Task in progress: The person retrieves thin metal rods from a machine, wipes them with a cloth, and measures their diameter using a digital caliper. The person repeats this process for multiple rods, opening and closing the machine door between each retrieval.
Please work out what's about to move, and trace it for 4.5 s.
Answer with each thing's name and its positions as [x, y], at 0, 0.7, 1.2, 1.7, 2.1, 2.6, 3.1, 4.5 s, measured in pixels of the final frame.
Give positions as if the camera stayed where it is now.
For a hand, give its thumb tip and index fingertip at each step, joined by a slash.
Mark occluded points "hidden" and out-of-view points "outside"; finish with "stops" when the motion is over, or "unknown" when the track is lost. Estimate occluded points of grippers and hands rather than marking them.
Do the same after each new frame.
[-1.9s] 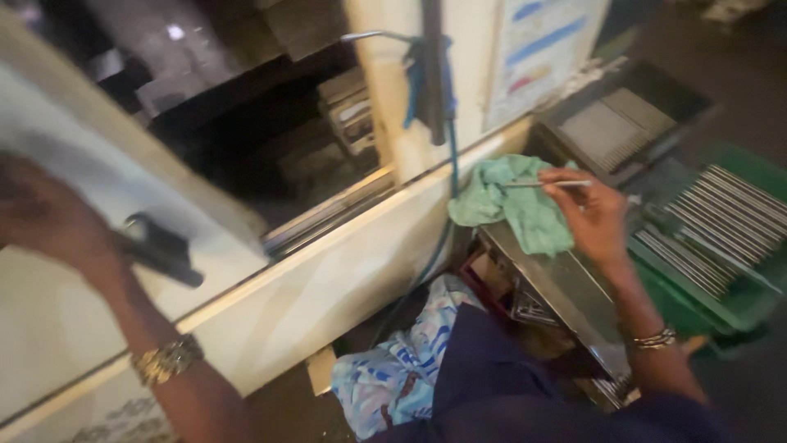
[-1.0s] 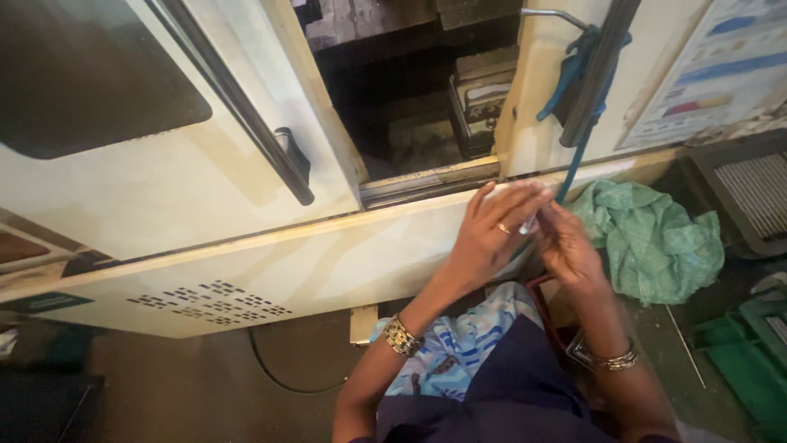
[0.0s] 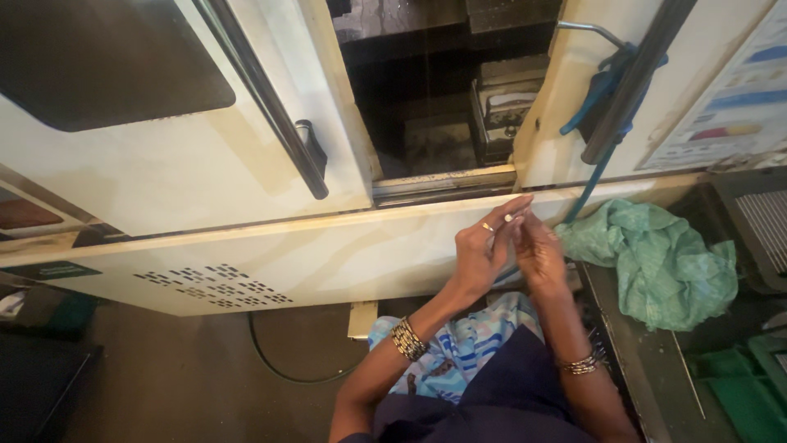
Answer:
thin metal rod: [512, 218] [197, 30] [192, 13] outside outside outside hidden hidden
blue air blow gun: [607, 91] [607, 91] [672, 91] [500, 111] [411, 3] outside outside [588, 96]
left hand: [513, 219]/[524, 194] [237, 60]/[209, 37] [229, 6]/outside [237, 11]/outside [242, 16]/outside [242, 11]/outside [239, 17]/outside [286, 148]/[256, 141]
right hand: [531, 214]/[527, 209] [644, 106]/[631, 97] [655, 81]/[643, 79] [508, 131]/[486, 117] outside/[400, 19] outside/[384, 8] outside/[377, 10] [601, 149]/[612, 132]

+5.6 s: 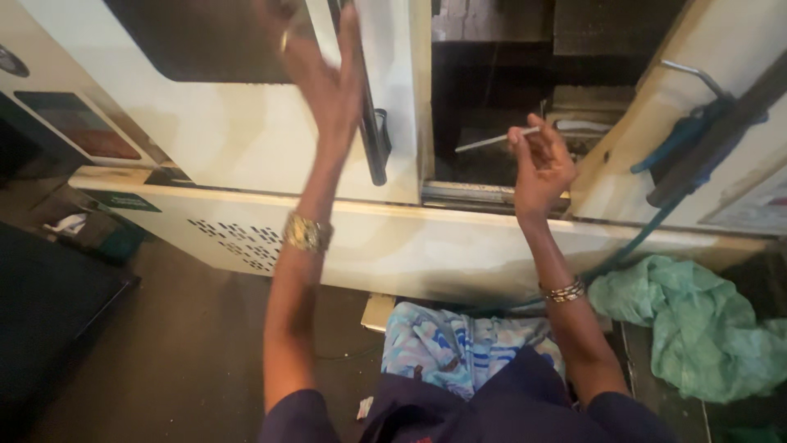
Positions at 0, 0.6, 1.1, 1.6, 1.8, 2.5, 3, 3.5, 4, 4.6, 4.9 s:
thin metal rod: [497, 139] outside outside outside outside outside outside outside outside outside hidden
left hand: [350, 21]/[336, 15] outside outside outside outside outside outside outside outside outside outside
right hand: [518, 135]/[535, 114] outside outside outside outside outside outside outside outside [426, 94]/[436, 79] [665, 107]/[663, 105]

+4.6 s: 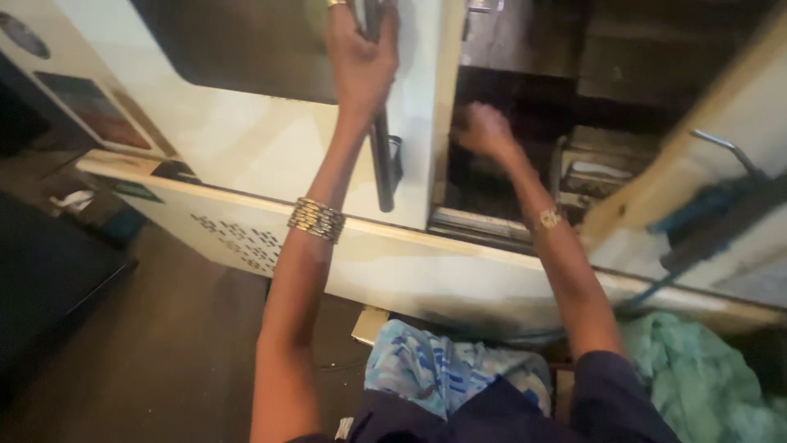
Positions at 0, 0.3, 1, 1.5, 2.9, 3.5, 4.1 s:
sliding machine door with window: [277, 98] [290, 98] [357, 98] [419, 117] [468, 120] [457, 132] [457, 132]
green cloth: [698, 375] [698, 375] [698, 375] [698, 375] [698, 375] [698, 375] [692, 394]
left hand: [394, 4]/[368, 9] [407, 31]/[392, 36] [532, 64]/[514, 67] [609, 171]/[593, 154] [672, 203]/[651, 158] [639, 220]/[620, 181] [628, 245]/[629, 203]
right hand: [443, 129]/[455, 114] [699, 196]/[697, 194] outside outside outside outside [671, 351]/[723, 349]

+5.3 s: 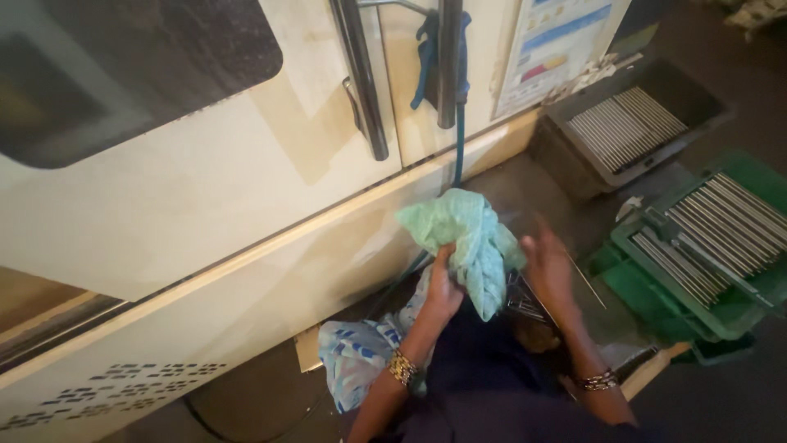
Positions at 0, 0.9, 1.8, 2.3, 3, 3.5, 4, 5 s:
thin metal rod: [587, 283] hidden [506, 279] [541, 267] [498, 251] [411, 257] [388, 304] [376, 323]
green cloth: [467, 244] [505, 267] [492, 237] [521, 208] [513, 191] stops
digital caliper: [695, 249] [695, 249] [695, 249] [695, 249] [678, 221] [666, 203] [455, 261] [432, 287]
left hand: [451, 247]/[464, 237] [500, 266]/[499, 253] [487, 249]/[482, 236] [520, 206]/[508, 195] [508, 221]/[524, 220] [430, 258]/[447, 245] [379, 315]/[400, 291] [368, 337]/[390, 298]
right hand: [524, 243]/[533, 221] [523, 252]/[518, 244] [504, 281]/[514, 251] [554, 284]/[555, 277] [635, 230]/[666, 225] [654, 242]/[682, 224] [444, 279]/[446, 231] [424, 312]/[416, 258]

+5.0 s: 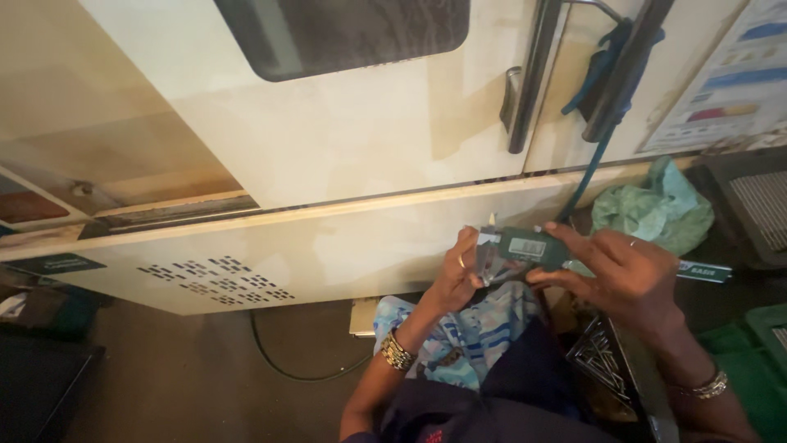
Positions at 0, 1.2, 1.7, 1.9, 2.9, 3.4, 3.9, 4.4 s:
thin metal rod: [484, 276] [500, 269] [495, 258] [495, 260] [492, 272] [495, 256] [487, 262] [488, 265]
digital caliper: [559, 253] [569, 245] [564, 235] [561, 237] [562, 249] [562, 236] [554, 240] [556, 244]
left hand: [480, 279]/[503, 260] [492, 272]/[507, 240] [481, 260]/[505, 247] [480, 260]/[499, 248] [483, 268]/[506, 253] [482, 256]/[496, 251] [476, 263]/[503, 233] [476, 268]/[507, 245]
right hand: [538, 278]/[553, 223] [556, 270]/[565, 214] [552, 257]/[561, 212] [548, 266]/[557, 214] [548, 277]/[561, 225] [548, 255]/[558, 210] [538, 270]/[553, 217] [539, 272]/[554, 221]

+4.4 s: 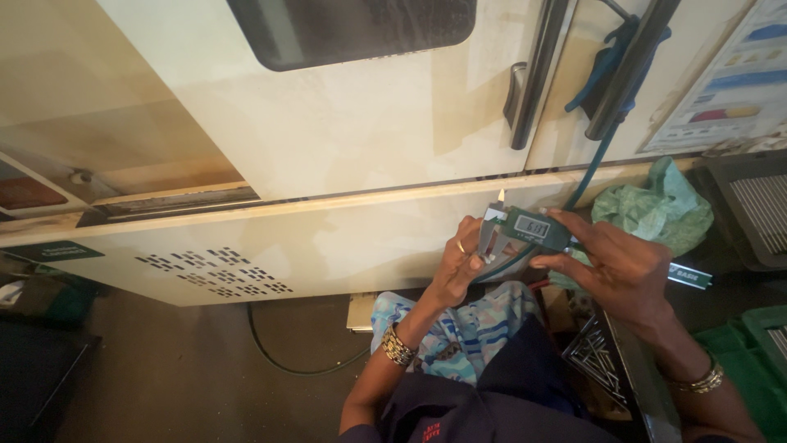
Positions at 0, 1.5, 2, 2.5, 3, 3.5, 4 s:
right hand: [539, 265]/[556, 214] [539, 252]/[555, 202] [541, 258]/[556, 207] [547, 242]/[559, 202] [540, 252]/[552, 204] [539, 257]/[554, 205] [541, 258]/[555, 208]

